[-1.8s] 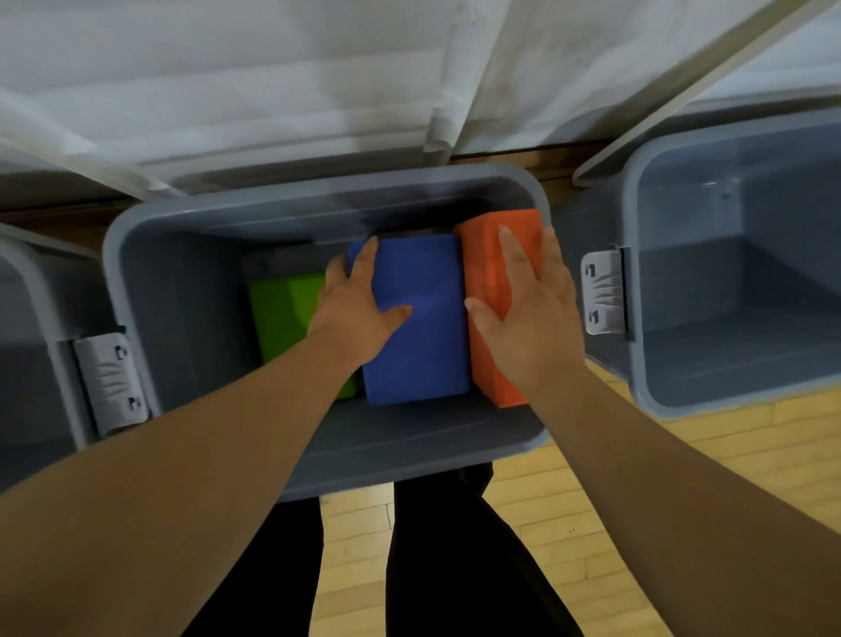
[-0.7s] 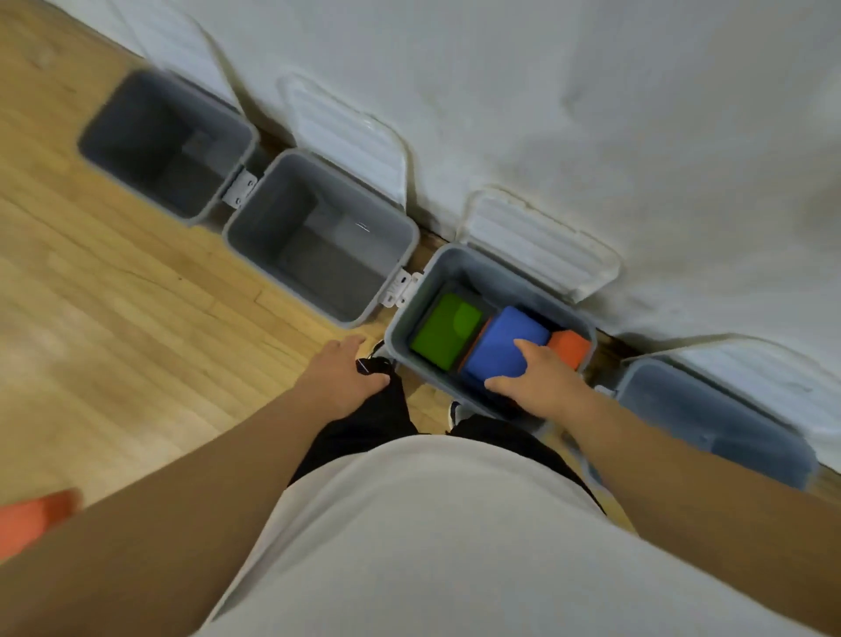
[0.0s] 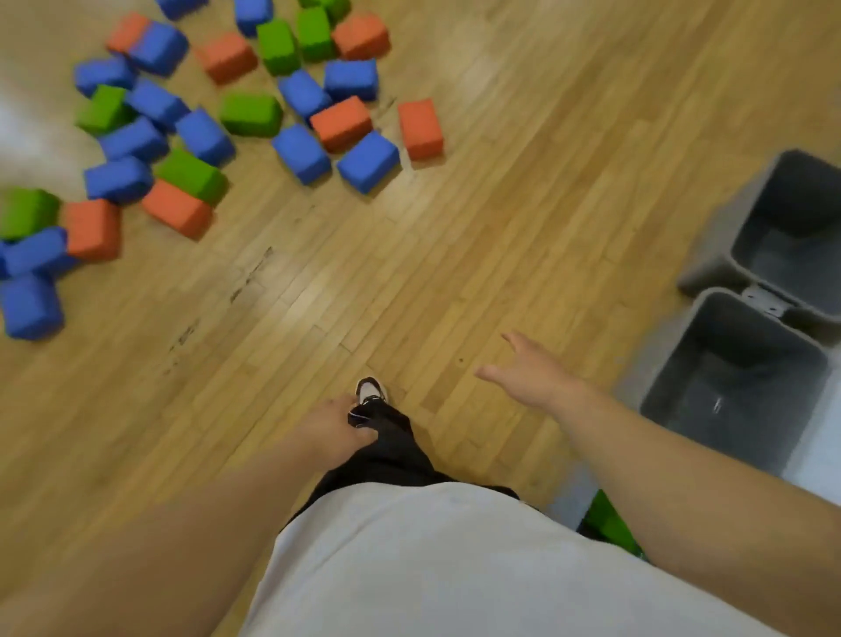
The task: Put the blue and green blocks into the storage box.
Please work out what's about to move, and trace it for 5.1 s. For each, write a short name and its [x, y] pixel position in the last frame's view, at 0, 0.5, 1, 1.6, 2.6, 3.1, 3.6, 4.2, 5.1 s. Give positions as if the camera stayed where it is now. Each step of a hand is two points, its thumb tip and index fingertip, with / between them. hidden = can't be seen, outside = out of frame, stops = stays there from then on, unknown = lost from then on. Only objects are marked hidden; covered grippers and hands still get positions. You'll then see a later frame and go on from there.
blue foam block: [205, 137] [205, 137] [205, 137] [205, 137] [193, 120] [200, 128] [180, 104] outside [225, 14]
green foam block: [251, 114] [251, 114] [251, 114] [251, 114] [251, 108] [256, 117] [234, 103] outside [262, 84]
left hand: [375, 432]/[356, 400] [270, 272]/[258, 260] [170, 137]/[158, 145] [50, 90]/[47, 118] [197, 118]/[178, 127] [207, 126]/[180, 134] [174, 98]/[157, 97] outside outside
right hand: [471, 362]/[504, 328] [356, 262]/[394, 247] [268, 113]/[299, 113] [83, 19]/[115, 26] [224, 112]/[224, 97] [229, 113]/[227, 88] [213, 87]/[210, 70] outside [228, 30]/[280, 30]

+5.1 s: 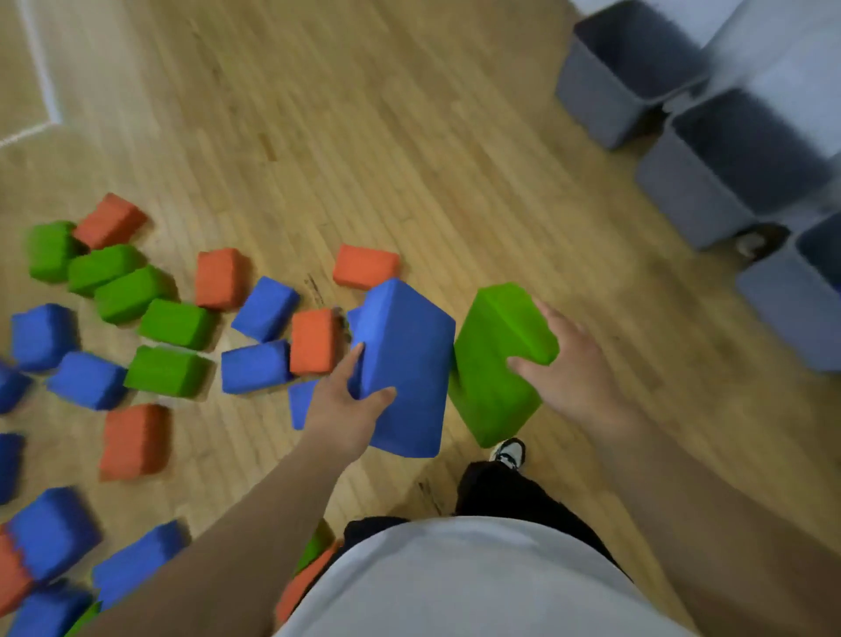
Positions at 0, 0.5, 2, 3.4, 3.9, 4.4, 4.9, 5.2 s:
blue foam block: [403, 368] [721, 255] outside outside hidden hidden hidden hidden
green foam block: [499, 363] [827, 319] outside outside [829, 255] [839, 244] stops
left hand: [391, 385]/[359, 340] [703, 259]/[689, 211] outside outside [828, 245]/[829, 229] outside outside outside
right hand: [508, 356]/[540, 295] [836, 318]/outside outside outside outside outside outside outside

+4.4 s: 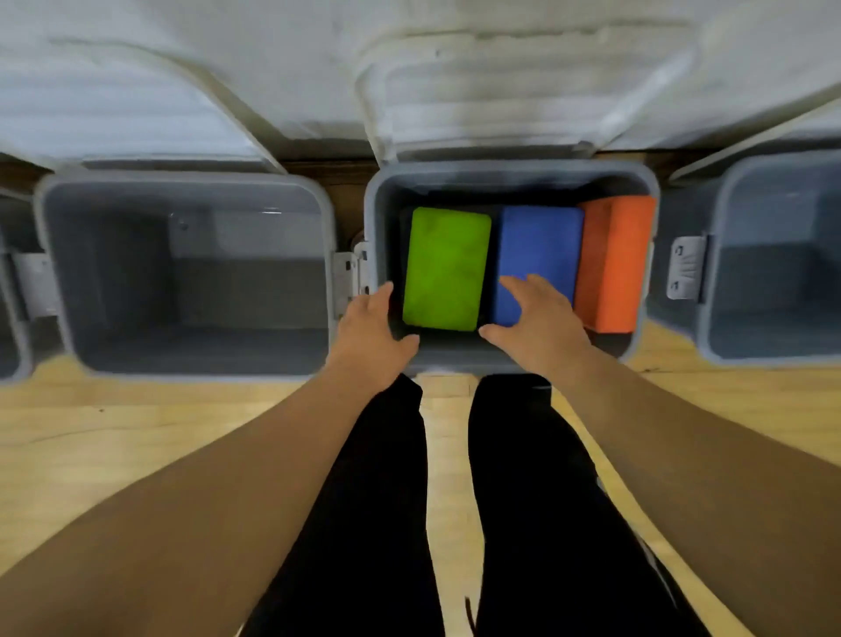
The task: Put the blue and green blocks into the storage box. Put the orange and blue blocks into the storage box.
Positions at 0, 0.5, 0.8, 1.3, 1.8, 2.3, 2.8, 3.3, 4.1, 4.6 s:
left hand: [415, 334]/[386, 280] [422, 513]/[331, 416] outside/[372, 599] outside outside outside outside outside outside outside
right hand: [479, 327]/[504, 274] [576, 417]/[588, 271] [601, 512]/[540, 356] outside outside outside outside outside outside outside

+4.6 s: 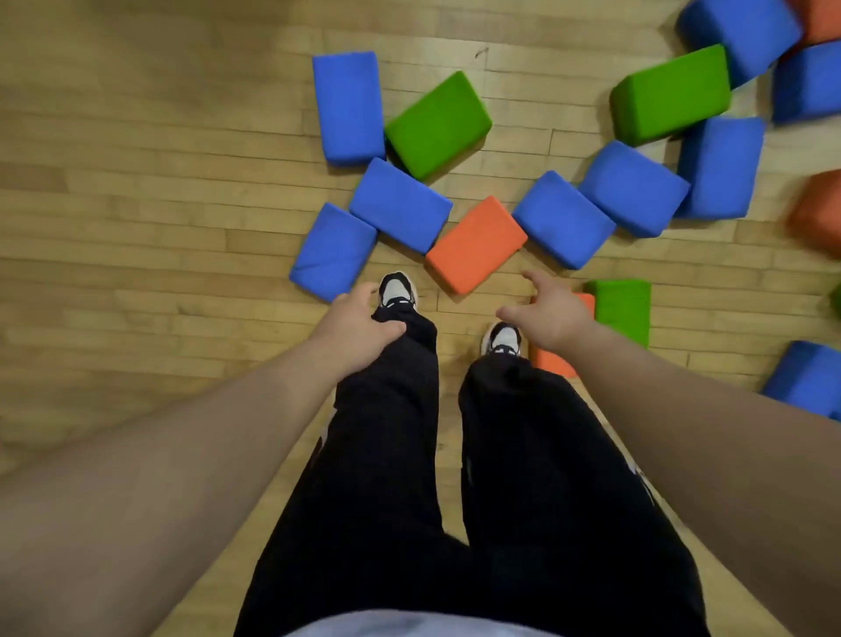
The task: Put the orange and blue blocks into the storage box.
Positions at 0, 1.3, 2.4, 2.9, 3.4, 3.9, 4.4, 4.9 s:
orange foam block: [476, 244] [483, 220] [541, 215] [615, 432] outside outside outside outside
blue foam block: [564, 219] [577, 217] [663, 304] [680, 573] outside outside outside outside
left hand: [403, 321]/[378, 284] [471, 206]/[450, 166] [567, 210]/[595, 117] [684, 485]/[839, 419] outside outside outside outside
right hand: [499, 309]/[522, 269] [526, 211]/[545, 176] [687, 297]/[757, 228] outside outside outside outside outside

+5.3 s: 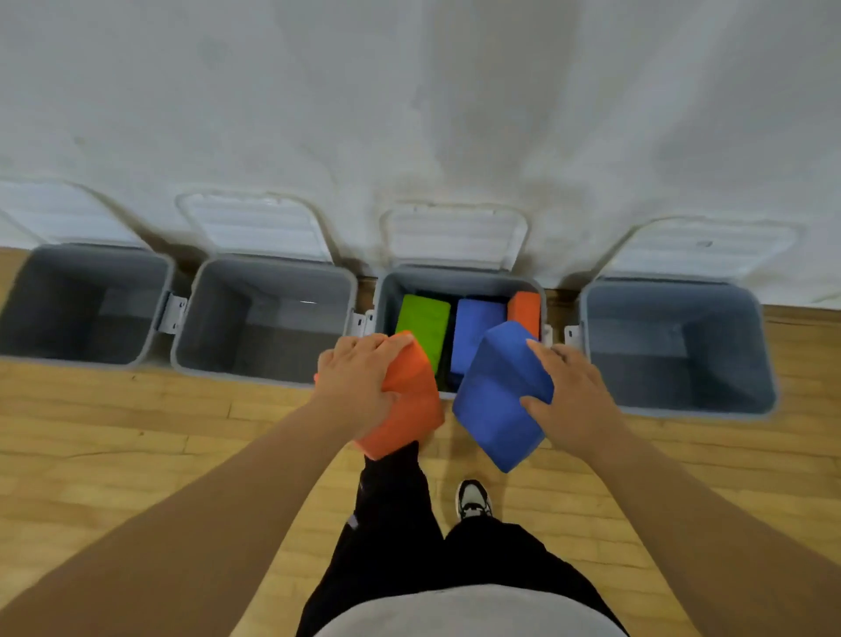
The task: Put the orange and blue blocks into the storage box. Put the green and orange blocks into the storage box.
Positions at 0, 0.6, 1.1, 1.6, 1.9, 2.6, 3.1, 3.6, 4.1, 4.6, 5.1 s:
orange foam block: [398, 397] [416, 326] [422, 325] [419, 339] [408, 337] [408, 337] [408, 337] [408, 337] hidden hidden hidden
blue foam block: [503, 394] [483, 342] [488, 339] [480, 349] [474, 343] [474, 343] [474, 343] [474, 343] hidden hidden hidden
left hand: [395, 389]/[408, 329] [418, 298]/[440, 278] [440, 300]/[446, 269] [438, 321]/[443, 288] [428, 335]/[426, 302] [395, 341]/[367, 306] [437, 462]/[383, 469] outside outside outside outside
right hand: [527, 396]/[535, 340] [490, 310]/[491, 282] [484, 307]/[486, 281] [475, 329]/[475, 291] [469, 336]/[480, 303] [458, 317]/[485, 280] [493, 364]/[469, 311] outside outside outside outside

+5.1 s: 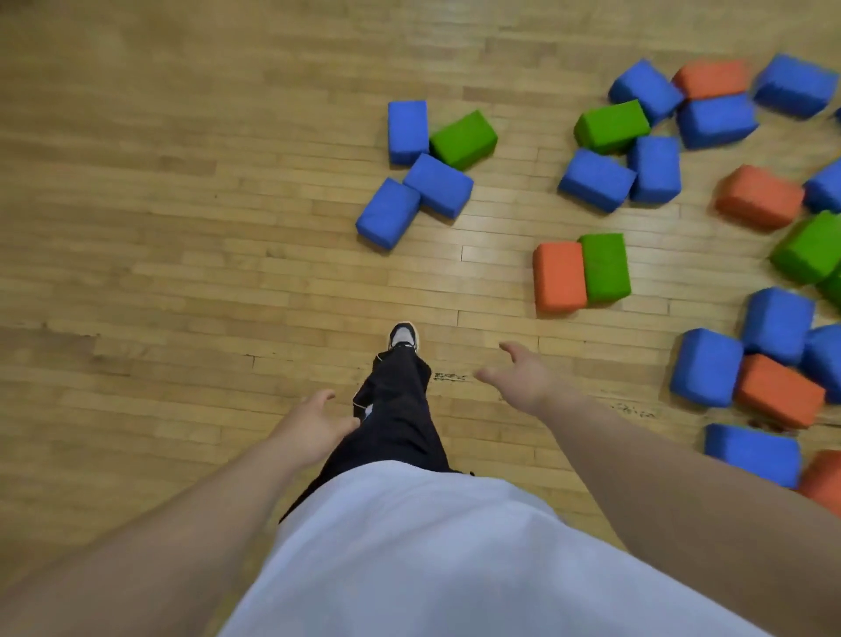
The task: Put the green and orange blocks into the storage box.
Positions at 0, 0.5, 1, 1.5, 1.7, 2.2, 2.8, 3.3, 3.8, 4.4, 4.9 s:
green foam block: [606, 267] [606, 267] [606, 267] [606, 267] [606, 267] [617, 270] [608, 251] [656, 213] [788, 137] [773, 246] [724, 526]
orange foam block: [560, 276] [560, 276] [560, 276] [560, 276] [560, 276] [560, 276] [562, 284] [603, 259] [738, 187] [686, 253] [598, 545]
left hand: [361, 419]/[334, 392] [473, 170]/[454, 159] [562, 74]/[545, 72] [593, 128]/[585, 126] [594, 195]/[592, 188] [608, 257]/[616, 241] [598, 240]/[618, 219] [654, 199]/[691, 176] [785, 121]/outside [793, 229]/outside [760, 529]/outside
right hand: [475, 367]/[501, 341] [545, 199]/[569, 205] [637, 107]/[653, 125] [631, 169]/[648, 186] [601, 231]/[625, 251] [600, 278]/[629, 305] [569, 287]/[598, 315] [619, 260]/[642, 291] [737, 196]/[797, 242] [704, 273]/[685, 339] [614, 601]/outside

